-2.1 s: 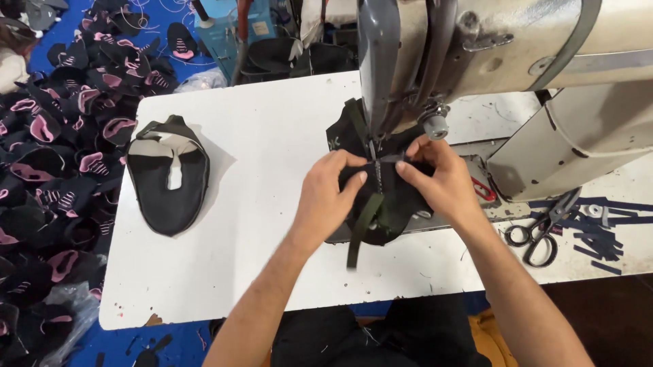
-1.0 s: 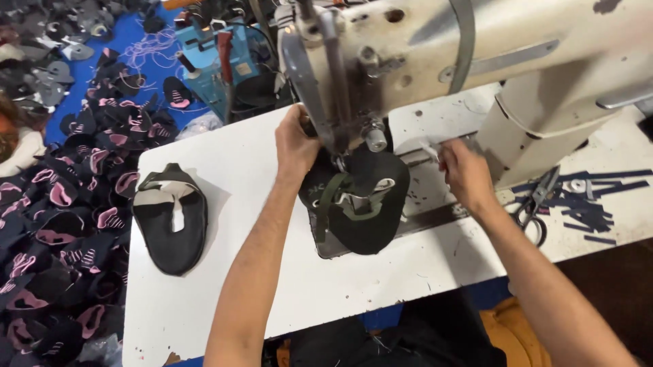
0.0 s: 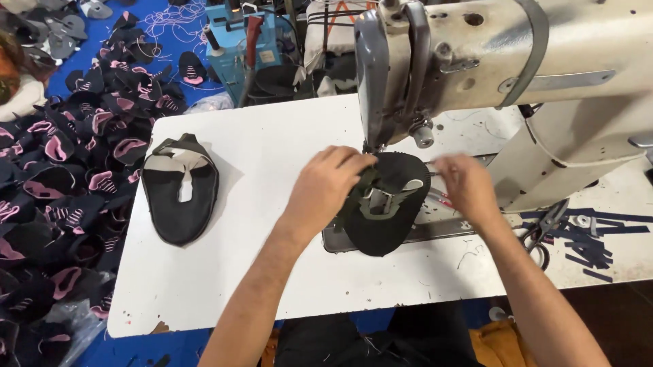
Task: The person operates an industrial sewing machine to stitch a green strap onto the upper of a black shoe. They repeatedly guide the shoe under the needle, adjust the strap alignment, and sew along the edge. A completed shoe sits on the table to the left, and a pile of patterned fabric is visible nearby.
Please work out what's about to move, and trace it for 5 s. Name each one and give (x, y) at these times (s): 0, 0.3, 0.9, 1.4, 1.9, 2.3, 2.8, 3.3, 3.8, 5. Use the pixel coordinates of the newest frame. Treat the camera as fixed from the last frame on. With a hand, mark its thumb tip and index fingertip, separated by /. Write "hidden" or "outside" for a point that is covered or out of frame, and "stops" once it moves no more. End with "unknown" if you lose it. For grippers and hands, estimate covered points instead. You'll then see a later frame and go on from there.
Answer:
black shoe upper with green strap: (384, 204) (377, 198) (375, 205) (372, 199) (372, 199) (376, 202) (369, 192) (369, 189) (367, 189) (368, 183)
left hand: (354, 177)/(365, 155) (365, 194)/(374, 192) (356, 201)/(362, 198) (361, 191)/(368, 186) (360, 184)/(367, 180) (352, 171)/(362, 168) (361, 181)/(338, 187) (355, 171)/(337, 182) (314, 189)/(312, 181) (354, 205)/(357, 191)
right hand: (433, 173)/(434, 165) (387, 175)/(387, 157) (380, 169)/(391, 149) (378, 155)/(383, 133) (494, 138)/(501, 119) (584, 179)/(614, 154) (592, 177)/(618, 156) (588, 174)/(614, 147) (581, 184)/(625, 148) (392, 201)/(374, 180)

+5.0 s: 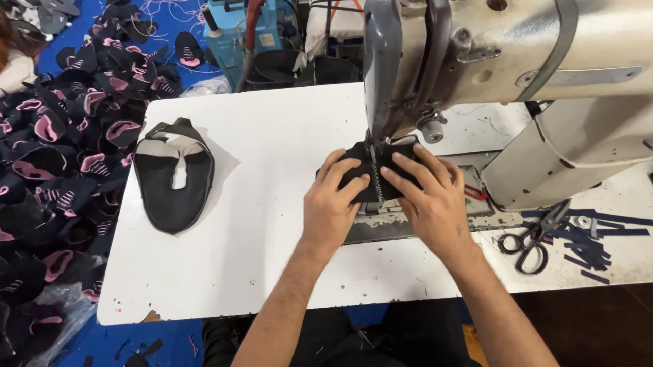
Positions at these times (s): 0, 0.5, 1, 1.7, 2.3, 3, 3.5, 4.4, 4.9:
black shoe upper with green strap: (377, 173) (383, 151) (351, 159) (352, 175) (360, 175) (356, 174) (354, 174) (354, 164) (354, 163)
left hand: (361, 196)/(367, 181) (359, 174)/(364, 158) (372, 203)/(365, 178) (370, 229)/(351, 209) (371, 185)/(370, 170) (360, 173)/(356, 172) (349, 168)/(335, 158) (348, 158)/(335, 148) (348, 159)/(333, 148)
right hand: (402, 193)/(385, 171) (411, 200)/(393, 170) (542, 178)/(567, 138) (582, 191)/(626, 167) (377, 215)/(382, 220) (388, 172)/(405, 146) (380, 173)/(387, 148) (607, 163)/(616, 149) (596, 187)/(610, 178)

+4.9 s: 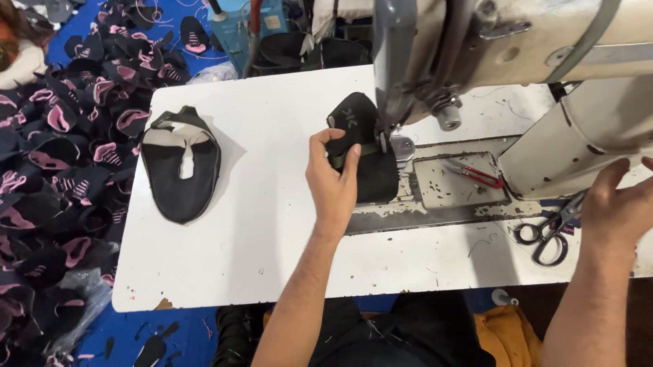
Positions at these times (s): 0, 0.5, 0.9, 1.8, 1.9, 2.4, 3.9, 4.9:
black shoe upper with green strap: (363, 151) (362, 151) (367, 155) (385, 189) (386, 190) (385, 187) (380, 180) (385, 181)
left hand: (356, 147)/(341, 135) (362, 150)/(339, 131) (376, 115)/(379, 90) (380, 188)/(383, 166) (376, 174)/(379, 168) (375, 190)/(382, 182) (378, 195)/(385, 185) (383, 202)/(390, 191)
right hand: (624, 174)/(640, 164) (531, 176)/(540, 162) (390, 223)/(403, 197) (404, 172)/(416, 155) (405, 172)/(416, 154) (403, 172)/(413, 153) (402, 159)/(410, 144) (404, 165)/(410, 144)

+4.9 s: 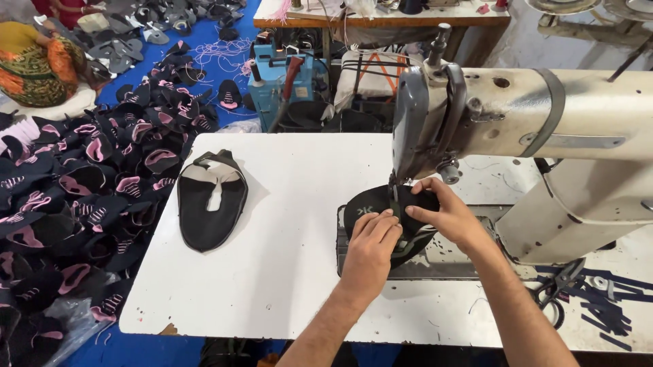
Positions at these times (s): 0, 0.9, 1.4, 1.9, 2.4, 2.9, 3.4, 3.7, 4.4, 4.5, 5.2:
black shoe upper with green strap: (393, 221) (391, 228) (385, 222) (384, 219) (385, 218) (385, 217) (388, 216) (388, 221) (384, 214) (386, 217) (383, 212)
left hand: (391, 237)/(398, 228) (382, 220)/(387, 210) (387, 228)/(392, 220) (384, 222)/(392, 215) (385, 222)/(391, 216) (382, 217)/(389, 211) (380, 208)/(388, 205) (380, 217)/(389, 213) (382, 224)/(372, 212) (383, 218)/(379, 206) (375, 190)/(372, 188)
right hand: (409, 211)/(416, 194) (406, 209)/(413, 193) (402, 205)/(410, 190) (402, 201)/(408, 187) (402, 198)/(408, 188) (400, 193)/(407, 177) (557, 203)/(555, 197) (603, 254)/(609, 241) (419, 189)/(417, 180) (407, 192)/(404, 183) (402, 188)/(396, 193)

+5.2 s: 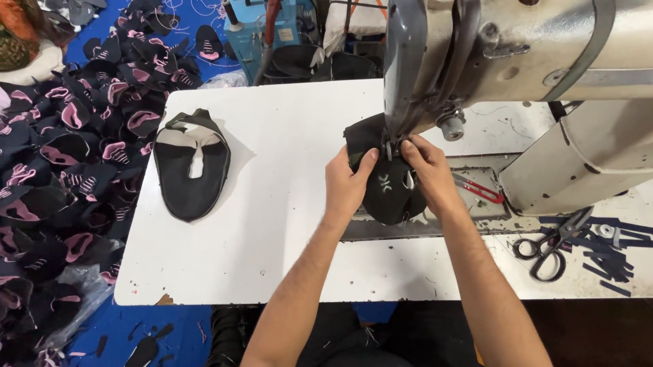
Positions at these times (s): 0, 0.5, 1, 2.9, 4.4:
black shoe upper with green strap: (384, 171) (380, 169) (392, 161) (368, 127) (368, 127)
black shoe upper with green strap: (192, 166) (192, 166) (192, 166) (192, 166) (309, 233)
left hand: (374, 150)/(371, 147) (371, 151)/(369, 154) (385, 195)/(377, 182) (237, 167)/(200, 163) (340, 256)/(318, 242)
right hand: (405, 144)/(399, 150) (427, 180)/(423, 160) (408, 206)/(410, 177) unknown

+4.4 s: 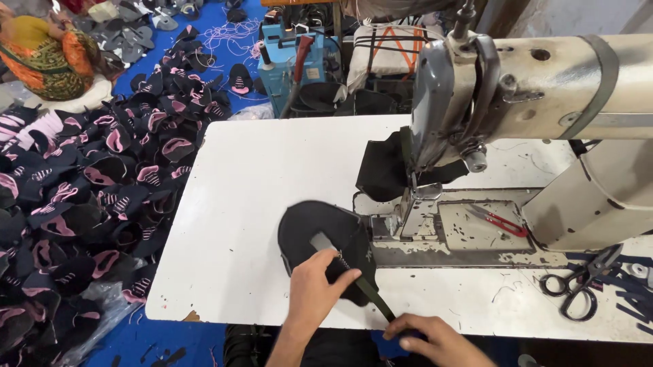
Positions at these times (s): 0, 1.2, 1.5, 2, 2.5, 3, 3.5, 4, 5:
black shoe upper with green strap: (398, 166) (398, 166) (398, 166) (409, 129) (406, 129) (397, 130) (368, 103) hidden hidden
black shoe upper with green strap: (329, 250) (415, 216) (419, 211) (418, 216) (418, 216) (418, 216) (418, 216) (406, 214) (405, 210)
red thread snips: (499, 221) (499, 221) (499, 221) (490, 208) (493, 163) hidden hidden hidden (496, 222)
left hand: (358, 273)/(337, 259) (401, 193)/(395, 184) (398, 179)/(397, 173) (400, 148)/(382, 118) (412, 149)/(392, 131) (409, 150)/(386, 135) (392, 170)/(381, 142) (406, 210)/(413, 204) (402, 207)/(407, 198)
right hand: (406, 339)/(399, 330) (431, 189)/(438, 188) (435, 175)/(443, 181) (485, 220)/(492, 210) (475, 166)/(487, 157) (446, 161)/(429, 143) (473, 198)/(479, 198) (424, 189)/(427, 170) (419, 198)/(435, 164)

